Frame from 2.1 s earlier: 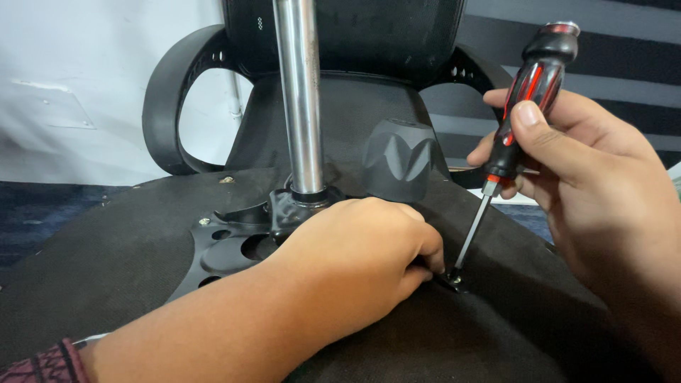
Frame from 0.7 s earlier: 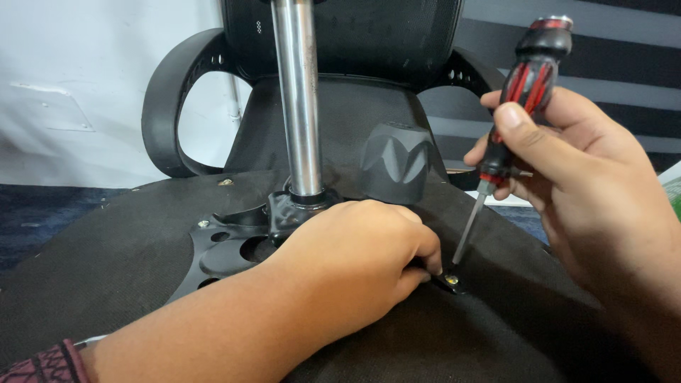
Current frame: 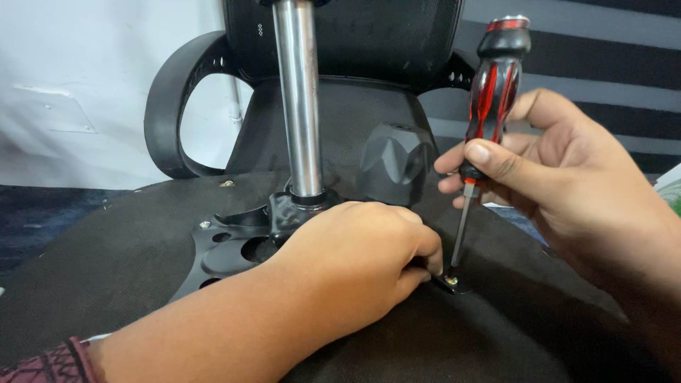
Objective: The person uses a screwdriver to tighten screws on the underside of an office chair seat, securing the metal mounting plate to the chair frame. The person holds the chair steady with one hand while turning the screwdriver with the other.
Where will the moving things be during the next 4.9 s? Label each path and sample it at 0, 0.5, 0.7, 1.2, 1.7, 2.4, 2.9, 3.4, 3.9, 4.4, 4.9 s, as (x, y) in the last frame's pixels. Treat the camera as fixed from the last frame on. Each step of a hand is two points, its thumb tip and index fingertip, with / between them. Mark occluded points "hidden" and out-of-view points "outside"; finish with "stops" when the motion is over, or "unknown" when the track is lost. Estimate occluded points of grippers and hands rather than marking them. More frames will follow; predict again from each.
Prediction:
red and black screwdriver: (483, 144) (479, 152) (480, 156) (479, 152) (461, 162) (478, 165) (500, 159) (503, 161) (494, 155) (494, 149) (502, 150)
brass screw: (451, 281) (451, 281) (451, 281) (451, 281) (451, 281) (470, 301) (471, 293) (461, 287) (466, 288) (494, 282) (493, 285)
left hand: (420, 281)/(427, 276) (415, 285)/(424, 278) (417, 286)/(425, 275) (463, 258)/(430, 244) (471, 232)/(445, 224) (471, 247)/(453, 238) (464, 251)/(463, 231) (449, 249)/(464, 233) (487, 234)/(464, 218) (571, 60)/(518, 36) (519, 83)/(494, 40)
right hand: (479, 146)/(478, 122) (481, 151)/(470, 140) (485, 149)/(470, 138) (483, 153)/(468, 137) (467, 159)/(458, 139) (523, 74)/(510, 31) (530, 72)/(541, 29) (562, 56)/(538, 39) (549, 67)/(543, 22) (608, 8)/(541, 12) (561, 52)/outside

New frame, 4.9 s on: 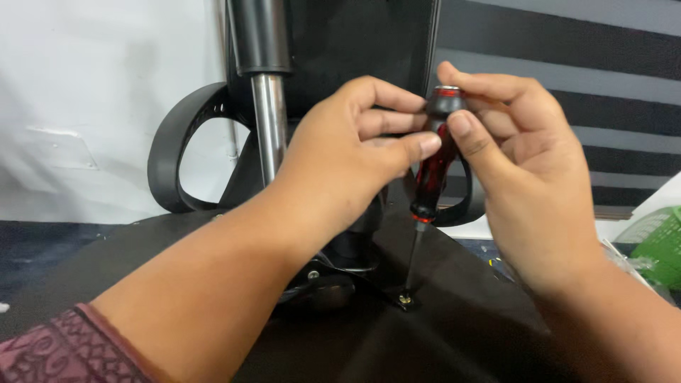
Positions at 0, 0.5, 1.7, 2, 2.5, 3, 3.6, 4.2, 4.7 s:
brass screw: (405, 300) (403, 303) (401, 305) (396, 307) (393, 307) (396, 304) (398, 301) (401, 296) (389, 298)
left hand: (433, 142)/(420, 107) (399, 124)/(400, 94) (430, 200)/(433, 95) (433, 205)/(430, 95) (433, 208)/(428, 91) (427, 196)/(422, 122) (422, 202)/(427, 144) (443, 63)/(423, 56) (456, 66)/(421, 65)
right hand: (459, 121)/(456, 80) (446, 112)/(432, 84) (450, 120)/(427, 87) (449, 120)/(430, 89) (442, 121)/(429, 89) (455, 107)/(450, 93) (464, 100)/(459, 97) (453, 106)/(437, 81) (452, 107)/(450, 86)

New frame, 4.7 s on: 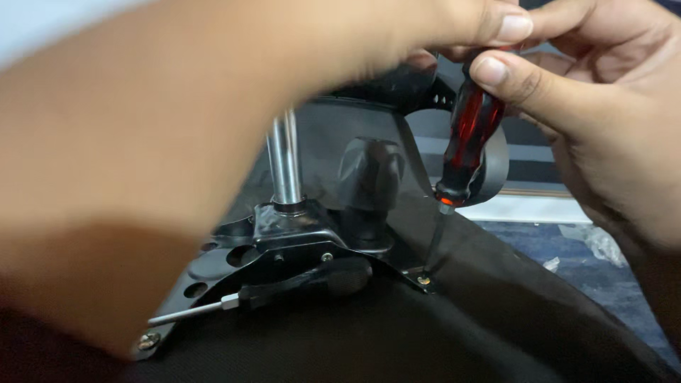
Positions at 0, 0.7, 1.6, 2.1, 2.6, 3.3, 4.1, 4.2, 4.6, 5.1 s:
red and black screwdriver: (462, 160) (452, 165) (465, 167) (478, 160) (476, 170) (479, 163) (465, 168) (461, 168) (477, 167) (471, 165)
brass screw: (424, 280) (408, 285) (416, 287) (424, 284) (421, 289) (428, 288) (438, 291) (432, 291) hidden hidden
left hand: (488, 17)/(441, 20) (488, 59)/(488, 46) (497, 57)/(512, 53) (464, 101)/(536, 32) (456, 165)/(483, 94) (403, 179)/(413, 148) (440, 264)/(436, 252) (437, 270)/(436, 254) (437, 289)/(425, 268) (436, 289)/(423, 268)
right hand: (490, 62)/(488, 37) (491, 84)/(485, 56) (500, 89)/(508, 62) (517, 78)/(527, 56) (518, 72)/(531, 65) (518, 75)/(523, 51) (505, 81)/(517, 48) (498, 84)/(518, 48) (529, 69)/(559, 49) (558, 53)/(539, 57)

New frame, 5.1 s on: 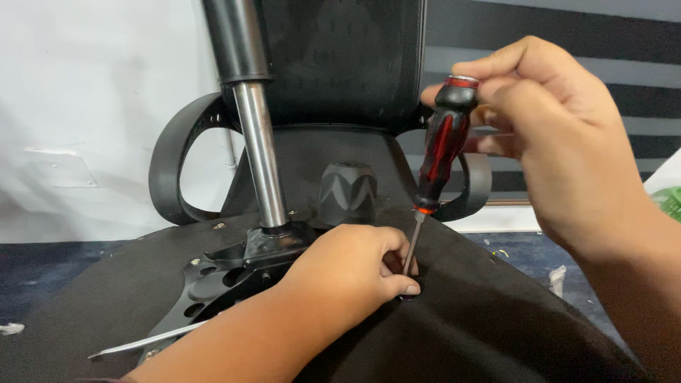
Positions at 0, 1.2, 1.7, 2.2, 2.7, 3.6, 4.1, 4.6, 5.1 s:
left hand: (416, 293)/(407, 275) (419, 290)/(409, 278) (421, 294)/(411, 284) (421, 295)/(413, 285) (422, 292)/(418, 281) (443, 208)/(418, 182) (445, 209)/(420, 180) (452, 215)/(433, 192) (465, 223)/(423, 196)
right hand: (486, 84)/(474, 87) (481, 99)/(486, 60) (429, 151)/(490, 81) (437, 147)/(489, 76) (445, 135)/(478, 70) (443, 110)/(469, 70) (440, 100)/(462, 77) (443, 98)/(468, 78) (438, 92)/(444, 77)

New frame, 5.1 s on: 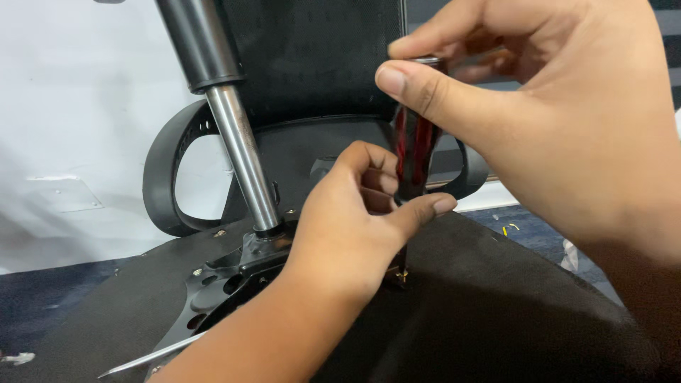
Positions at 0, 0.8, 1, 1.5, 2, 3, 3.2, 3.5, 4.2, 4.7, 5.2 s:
red and black screwdriver: (413, 168) (419, 161) (417, 163) (422, 160) (428, 159) (411, 155) (409, 148) (414, 157) (433, 146) (428, 156) (429, 156)
brass screw: (403, 276) (403, 277) (399, 278) (406, 277) (403, 277) (389, 280) (391, 279) (391, 279) (390, 279) (394, 280) (392, 284)
left hand: (451, 209)/(408, 186) (413, 192)/(415, 176) (414, 192)/(417, 172) (421, 206)/(422, 178) (425, 200)/(415, 177) (444, 180)/(415, 153) (472, 149)/(428, 126) (457, 116)/(438, 111) (435, 149)/(437, 135) (454, 192)/(425, 157) (449, 194)/(434, 160)
right hand: (397, 78)/(404, 61) (434, 62)/(413, 46) (414, 80)/(425, 56) (422, 71)/(430, 51) (425, 67)/(456, 44) (394, 62)/(409, 38) (411, 55)/(421, 40) (416, 52)/(446, 29) (439, 38)/(462, 34) (439, 44)/(454, 39) (453, 47)/(461, 35)

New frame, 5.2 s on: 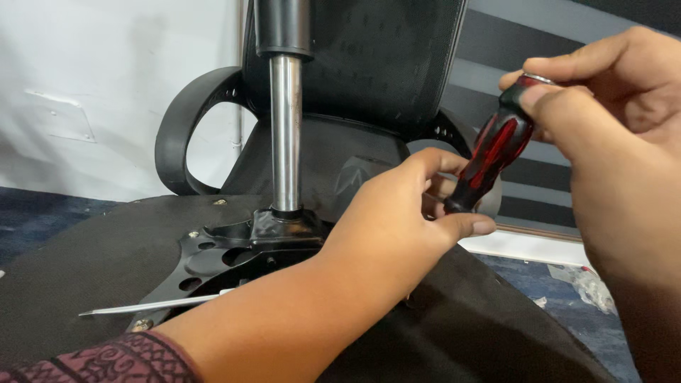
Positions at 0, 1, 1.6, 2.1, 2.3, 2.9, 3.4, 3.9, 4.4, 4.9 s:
red and black screwdriver: (472, 183) (481, 182) (465, 178) (467, 180) (473, 181) (475, 183) (468, 179) (467, 181) (469, 188) (457, 177)
left hand: (480, 224)/(468, 188) (423, 302)/(416, 279) (414, 303)/(403, 288) (422, 310)/(411, 298) (425, 312)/(412, 299) (434, 322)/(408, 291) (407, 298)/(433, 280) (417, 301)/(421, 287) (412, 292)/(413, 285) (426, 305)/(412, 292)
right hand: (535, 89)/(545, 79) (518, 104)/(559, 79) (508, 110)/(521, 66) (502, 110)/(528, 76) (498, 111)/(538, 73) (509, 126)/(533, 69) (464, 156)/(542, 56) (439, 164)/(442, 156) (464, 144)/(549, 65) (453, 153)/(499, 59)

